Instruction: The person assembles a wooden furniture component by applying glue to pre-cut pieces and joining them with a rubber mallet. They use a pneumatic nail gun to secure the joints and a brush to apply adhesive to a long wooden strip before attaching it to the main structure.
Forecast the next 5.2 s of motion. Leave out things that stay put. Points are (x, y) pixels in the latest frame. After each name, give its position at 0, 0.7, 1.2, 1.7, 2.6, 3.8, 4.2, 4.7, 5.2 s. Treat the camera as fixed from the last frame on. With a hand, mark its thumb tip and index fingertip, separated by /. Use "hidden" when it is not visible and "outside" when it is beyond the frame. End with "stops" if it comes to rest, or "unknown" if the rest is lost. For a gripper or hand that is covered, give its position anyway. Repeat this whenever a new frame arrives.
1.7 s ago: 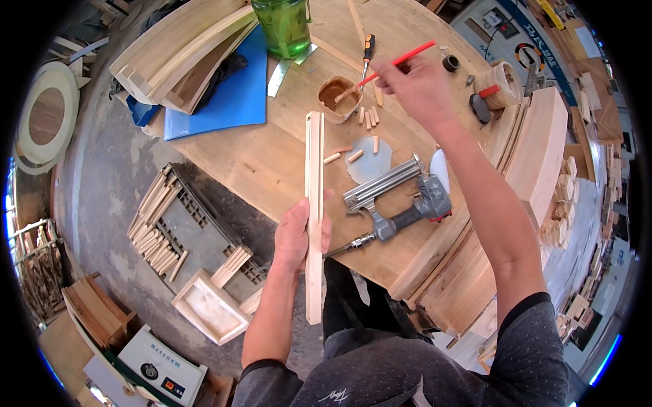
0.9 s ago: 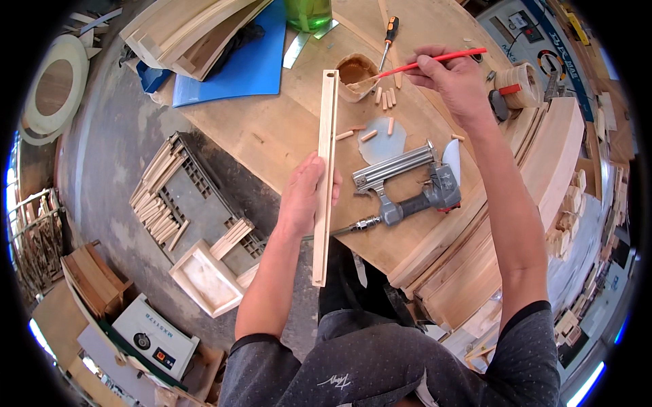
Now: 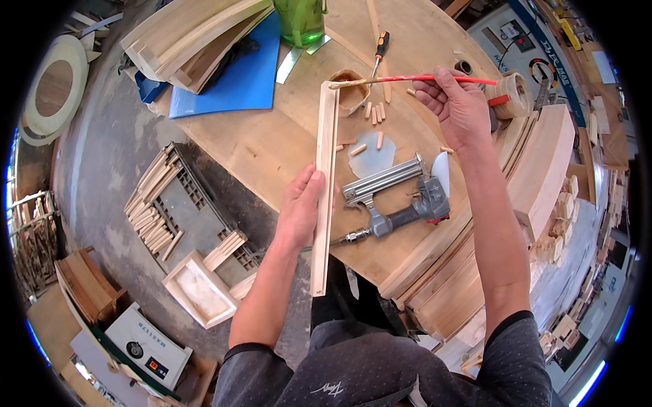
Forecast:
long grooved wooden strip: (325, 188) (324, 188) (317, 184) (276, 180) (290, 200) (326, 266) (333, 272) stops
red-handled glue brush: (416, 78) (426, 86) (443, 95) (432, 253) (467, 304) (484, 343) (488, 349) (479, 368) (469, 378)
left hand: (320, 171)/(332, 168) (323, 175)/(332, 168) (310, 164)/(321, 162) (238, 145)/(253, 146) (243, 159)/(262, 158) (305, 232)/(327, 224) (314, 239)/(338, 232) (316, 246)/(339, 237) (317, 246)/(340, 237)
right hand: (440, 67)/(432, 70) (424, 81)/(422, 72) (475, 97)/(467, 91) (466, 249)/(465, 240) (469, 298)/(470, 295) (491, 338)/(490, 337) (493, 346)/(492, 345) (474, 364)/(476, 365) (464, 375)/(468, 378)

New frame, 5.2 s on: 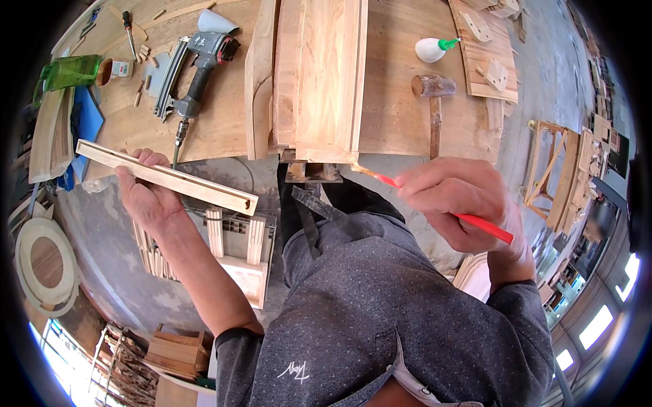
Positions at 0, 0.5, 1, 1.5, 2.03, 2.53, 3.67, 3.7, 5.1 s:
long grooved wooden strip: (166, 178) (164, 176) (153, 170) (152, 155) (154, 159) (155, 162) (135, 165) (134, 167) (324, 86)
red-handled glue brush: (430, 199) (466, 143) outside outside outside outside (107, 11) (101, 21) (94, 71)
left hand: (116, 168)/(125, 149) (119, 166)/(126, 147) (116, 161)/(124, 144) (117, 145)/(124, 128) (119, 149)/(127, 132) (119, 153)/(126, 135) (113, 165)/(120, 154) (112, 165)/(120, 152) (334, 30)/(323, 46)
right hand: (422, 200)/(416, 199) (455, 148)/(455, 144) outside outside outside outside (120, 10)/(129, 6) (110, 24)/(119, 20) (432, 118)/(435, 104)

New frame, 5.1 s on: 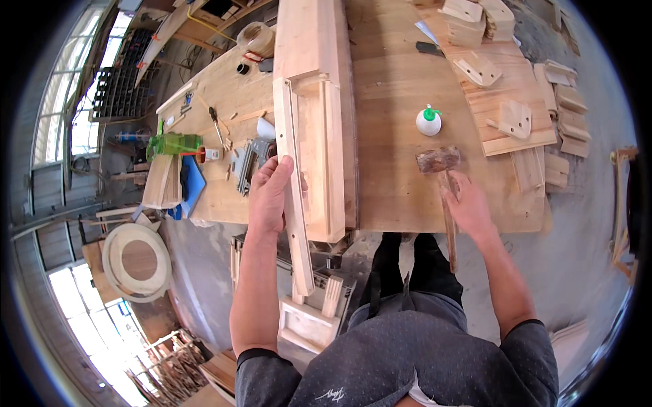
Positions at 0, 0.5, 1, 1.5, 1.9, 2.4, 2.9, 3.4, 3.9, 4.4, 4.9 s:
long grooved wooden strip: (291, 193) (313, 160) (321, 151) (329, 152) (329, 154) (344, 155) (348, 153) (337, 165) (338, 163) (341, 163) (348, 167)
wooden-handled rubber mallet: (444, 180) (444, 182) (445, 182) (392, 87) (330, 67) (333, 66) (318, 68) (322, 67) (314, 62) (319, 59) (320, 93)
left hand: (289, 156)/(294, 164) (317, 135)/(299, 111) (326, 140)/(310, 110) (331, 139)/(315, 110) (337, 140)/(320, 109) (343, 106)/(333, 94) (343, 104)/(339, 95) (341, 110)/(338, 103) (340, 109)/(336, 103) (342, 106)/(337, 104) (353, 129)/(340, 129)
right hand: (445, 192)/(451, 175) (438, 198)/(450, 184) (439, 199)/(450, 189) (415, 149)/(416, 106) (364, 93)/(358, 60) (370, 88)/(366, 58) (359, 84)/(348, 51) (364, 87)/(354, 56) (357, 89)/(345, 55) (361, 89)/(352, 58) (361, 110)/(364, 80)

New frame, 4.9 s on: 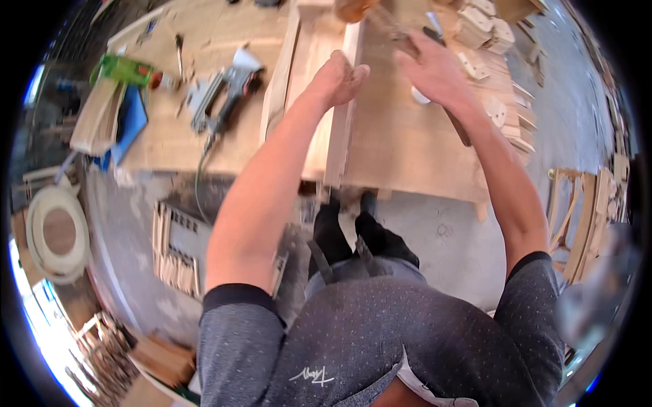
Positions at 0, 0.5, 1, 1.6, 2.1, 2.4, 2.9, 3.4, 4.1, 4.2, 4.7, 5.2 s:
long grooved wooden strip: (343, 110) (343, 100) (345, 89) (341, 85) (341, 85) (341, 85) (346, 82) (344, 81) (341, 79) (343, 79) (349, 76) (349, 82)
wooden-handled rubber mallet: (381, 20) (374, 136) (363, 155) (363, 157) (361, 158) (364, 154) (359, 151) (386, 12) (380, 36) (394, 57) (341, 132) (338, 151)
left hand: (363, 73)/(342, 72) (342, 182)/(318, 145) (333, 171)/(319, 148) (341, 176)/(309, 146) (342, 176)/(298, 146) (342, 178)/(299, 148) (319, 180)/(310, 161) (349, 120)/(324, 97) (346, 121)/(328, 114) (350, 121)/(327, 117) (322, 182)/(301, 159) (331, 182)/(306, 152)
right hand: (401, 53)/(405, 32) (394, 173)/(390, 137) (387, 187)/(381, 146) (388, 186)/(381, 142) (384, 191)/(372, 146) (385, 190)/(371, 147) (390, 180)/(376, 143) (401, 39)/(405, 9) (394, 60)/(397, 36) (404, 90)/(408, 65) (376, 172)/(361, 131) (378, 179)/(355, 144)

